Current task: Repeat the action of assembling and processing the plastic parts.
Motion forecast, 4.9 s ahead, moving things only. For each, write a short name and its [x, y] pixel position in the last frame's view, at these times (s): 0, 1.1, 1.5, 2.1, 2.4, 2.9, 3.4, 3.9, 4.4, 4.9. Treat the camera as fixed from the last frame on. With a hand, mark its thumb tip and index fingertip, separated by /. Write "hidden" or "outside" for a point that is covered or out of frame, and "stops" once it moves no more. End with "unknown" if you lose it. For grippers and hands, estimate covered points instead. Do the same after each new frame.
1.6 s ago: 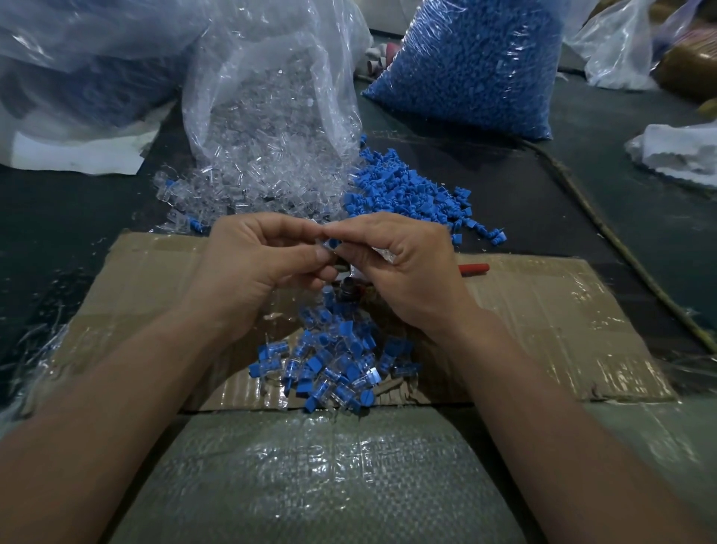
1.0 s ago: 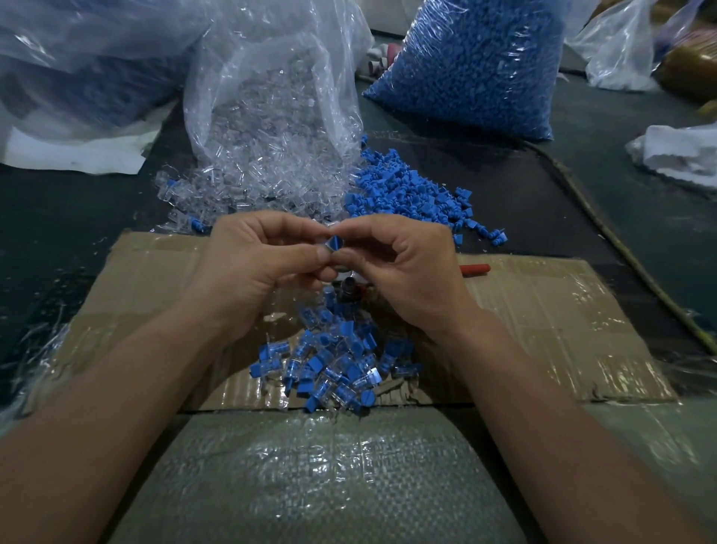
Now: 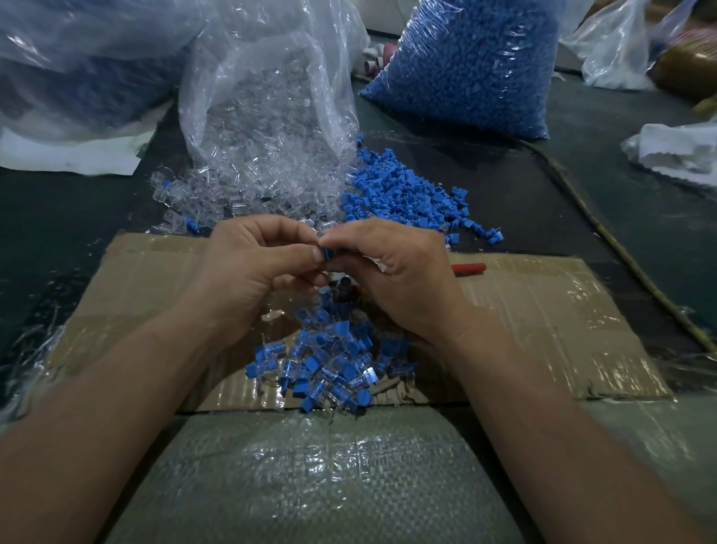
metal pliers with taped handles: [347, 288] [378, 286] [379, 273] [374, 233] [364, 244] [363, 247] [361, 246] [378, 274] [376, 282] [374, 284]
blue and clear plastic connector: [326, 254] [315, 240] [312, 238] [305, 225] [305, 226] [303, 225] [302, 225] [340, 277] hidden hidden
left hand: [325, 262]/[326, 253] [313, 248]/[311, 241] [308, 247]/[309, 237] [301, 233]/[300, 224] [304, 233]/[302, 224] [304, 233]/[302, 226] [300, 232]/[299, 225] [328, 283]/[332, 268] [310, 244]/[309, 243] [256, 225]/[261, 194]
right hand: [332, 256]/[322, 230] [399, 334]/[386, 259] [403, 291]/[394, 279] [386, 268]/[385, 238] [380, 279]/[374, 246] [372, 277]/[363, 254] [367, 273]/[360, 244] [379, 313]/[382, 266] [378, 329]/[375, 253] [377, 295]/[370, 251]

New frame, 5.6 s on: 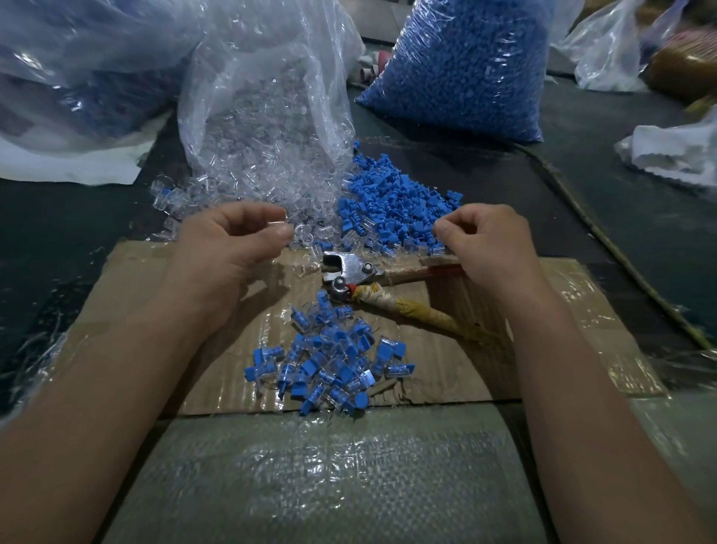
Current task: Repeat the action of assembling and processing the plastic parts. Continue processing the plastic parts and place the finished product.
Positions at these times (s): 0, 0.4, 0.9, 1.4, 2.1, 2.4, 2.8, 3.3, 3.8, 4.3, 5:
clear plastic housing: [282, 224] [300, 232] [305, 235] [307, 236] [309, 238] [307, 238] [316, 246] [323, 252] [319, 255] [324, 256] [304, 243]
small blue plastic insert: hidden hidden hidden hidden [411, 212] [370, 234] [329, 243] [328, 245] [326, 254] [331, 256] [308, 239]
left hand: [296, 231]/[293, 218] [301, 247]/[302, 225] [306, 252]/[309, 230] [307, 252]/[312, 233] [305, 247]/[308, 237] [305, 247]/[304, 241] [318, 253]/[310, 239] [331, 262]/[327, 247] [321, 258]/[324, 253] [318, 263]/[322, 252] [302, 249]/[303, 239]
right hand: [433, 216]/[433, 230] [404, 238]/[405, 221] [399, 224]/[396, 201] [406, 226]/[395, 221] [403, 217]/[396, 195] [365, 242]/[372, 230] [329, 244]/[334, 244] [322, 249]/[330, 244] [317, 270]/[314, 228] [327, 260]/[323, 231] [406, 314]/[394, 258]

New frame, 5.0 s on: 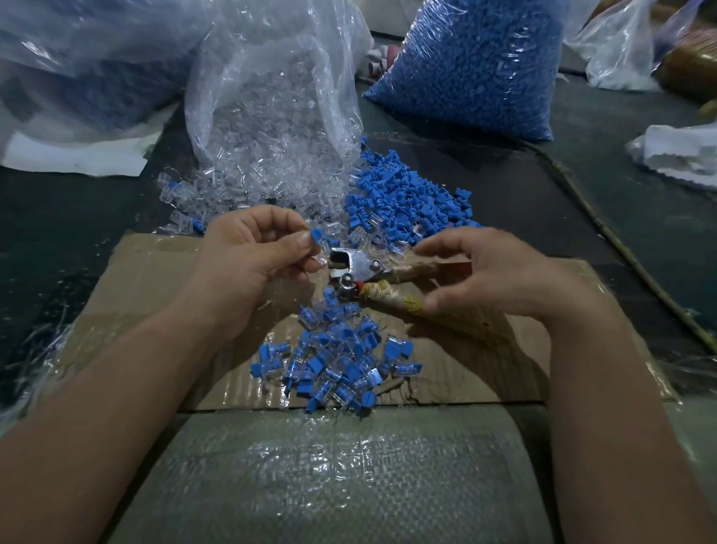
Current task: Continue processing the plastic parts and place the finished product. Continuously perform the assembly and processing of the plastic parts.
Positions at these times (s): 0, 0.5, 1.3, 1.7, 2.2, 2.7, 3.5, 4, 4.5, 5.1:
metal pliers with taped handles: [381, 287] [382, 275] [372, 239] [371, 239] [368, 241] [369, 243] [368, 247] [378, 278] [378, 289] [347, 288]
clear plastic housing: [311, 239] [303, 234] [302, 225] [304, 224] [306, 224] [305, 225] [303, 227] [323, 272] hidden hidden
small blue plastic insert: [316, 234] [307, 229] [307, 220] [307, 220] [308, 221] [307, 221] [305, 223] [331, 275] hidden hidden
left hand: [310, 245]/[311, 234] [303, 239]/[303, 229] [303, 225]/[303, 218] [304, 226]/[303, 217] [307, 228]/[304, 221] [304, 227]/[303, 219] [302, 230]/[302, 223] [319, 275]/[324, 264] [270, 224]/[273, 215] [264, 215]/[270, 212]
right hand: [413, 313]/[402, 255] [408, 294]/[405, 280] [393, 274]/[387, 238] [394, 274]/[385, 240] [389, 274]/[380, 245] [388, 275]/[380, 246] [378, 274]/[369, 251] [379, 318]/[381, 271] [383, 311]/[383, 255] [430, 217]/[435, 227]

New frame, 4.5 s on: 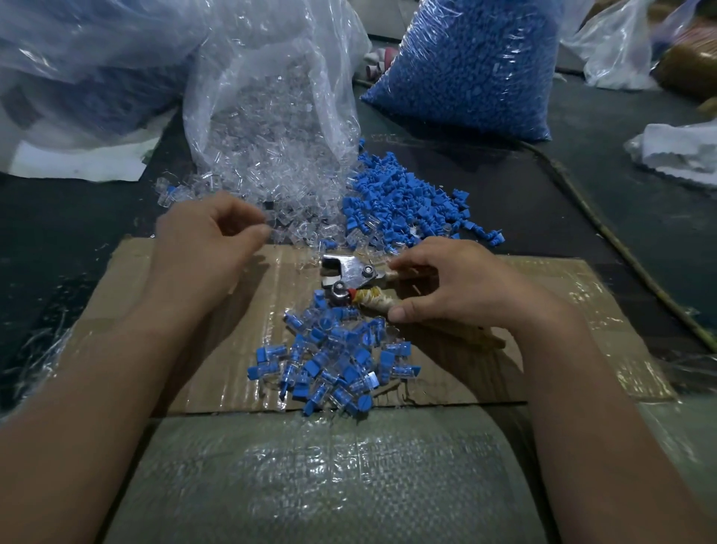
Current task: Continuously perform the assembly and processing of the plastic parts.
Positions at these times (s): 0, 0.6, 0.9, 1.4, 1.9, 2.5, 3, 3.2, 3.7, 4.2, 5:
metal pliers with taped handles: [374, 290] [343, 290] [343, 290] [343, 290] [343, 290] [343, 290] [343, 290] [343, 290] [343, 290] [343, 290] [374, 292]
clear plastic housing: hidden hidden [291, 226] [303, 234] [305, 235] [316, 242] [325, 243] [325, 245] [324, 251] [326, 254] [310, 242]
small blue plastic insert: hidden hidden hidden hidden [406, 223] [329, 244] [332, 240] [329, 243] [330, 250] [332, 254] [316, 239]
left hand: [267, 227]/[270, 218] [261, 218]/[268, 215] [282, 228]/[293, 210] [298, 235]/[304, 221] [302, 239]/[307, 225] [325, 245]/[319, 237] [329, 254]/[331, 240] [329, 258]/[333, 249] [321, 262]/[328, 255] [327, 266]/[330, 256] [310, 244]/[304, 236]
right hand: [380, 313]/[380, 257] [426, 218]/[431, 229] [435, 220]/[431, 216] [395, 241]/[394, 227] [401, 220]/[403, 217] [337, 243]/[330, 237] [324, 245]/[329, 227] [321, 253]/[319, 226] [325, 263]/[324, 225] [329, 264]/[328, 231] [402, 338]/[387, 264]

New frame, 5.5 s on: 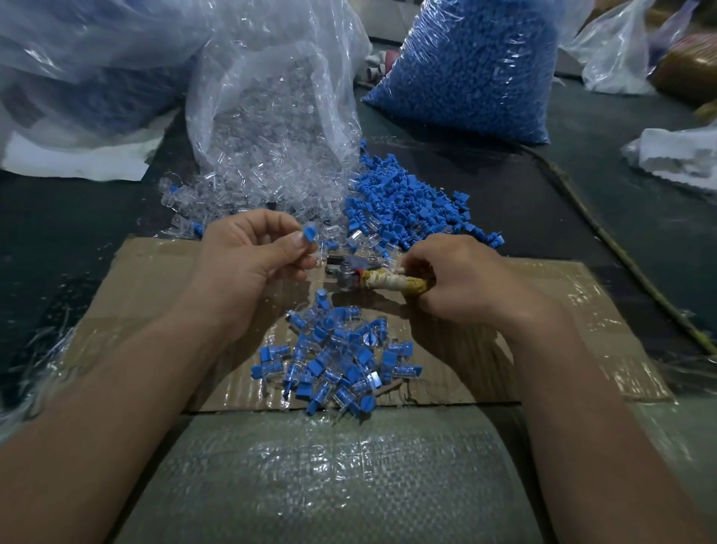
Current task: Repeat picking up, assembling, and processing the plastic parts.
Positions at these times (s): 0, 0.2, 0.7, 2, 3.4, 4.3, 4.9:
metal pliers with taped handles: [379, 277] [393, 253] [372, 245] [365, 252] [372, 289] stops
clear plastic housing: [305, 237] [299, 233] [305, 230] [303, 231] [346, 320] hidden hidden
small blue plastic insert: [309, 233] [303, 228] [309, 227] [305, 226] [351, 312] hidden hidden
left hand: [305, 242]/[302, 233] [300, 239]/[298, 230] [308, 233]/[305, 223] [301, 232]/[300, 226] [341, 332]/[346, 321] [247, 227]/[252, 208] [262, 219]/[258, 215]
right hand: [409, 291]/[399, 278] [420, 270]/[414, 248] [389, 275]/[389, 242] [380, 276]/[374, 256] [373, 330]/[372, 265] [398, 273]/[395, 245] [427, 233]/[429, 233]

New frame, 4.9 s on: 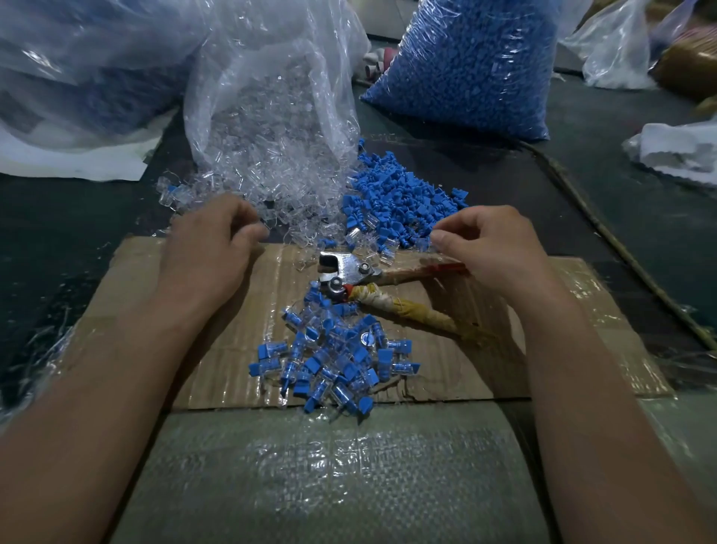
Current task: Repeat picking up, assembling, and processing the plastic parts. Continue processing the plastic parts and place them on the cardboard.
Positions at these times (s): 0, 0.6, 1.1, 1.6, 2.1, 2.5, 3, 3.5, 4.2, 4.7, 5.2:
clear plastic housing: hidden [281, 226] [296, 225] [325, 216] [320, 235] [323, 234] [326, 234] [327, 236] [329, 236] [332, 242] [333, 244]
small clear plastic piece: hidden hidden hidden hidden [433, 194] [419, 212] hidden hidden hidden hidden hidden
left hand: [261, 216]/[257, 213] [278, 224]/[278, 233] [289, 227]/[298, 222] [318, 220]/[320, 216] [314, 238]/[314, 231] [318, 237]/[319, 230] [319, 239]/[319, 232] [322, 240]/[323, 233] [324, 242]/[324, 235] [330, 248]/[326, 241] [331, 248]/[330, 241]
right hand: [426, 229]/[428, 229] [440, 216]/[441, 199] [431, 230]/[422, 219] [427, 225]/[420, 220] [438, 183]/[425, 175] [408, 219]/[411, 202] [395, 227]/[392, 218] [389, 227]/[377, 222] [397, 232]/[386, 227] [403, 212]/[403, 213] [396, 239]/[394, 224]

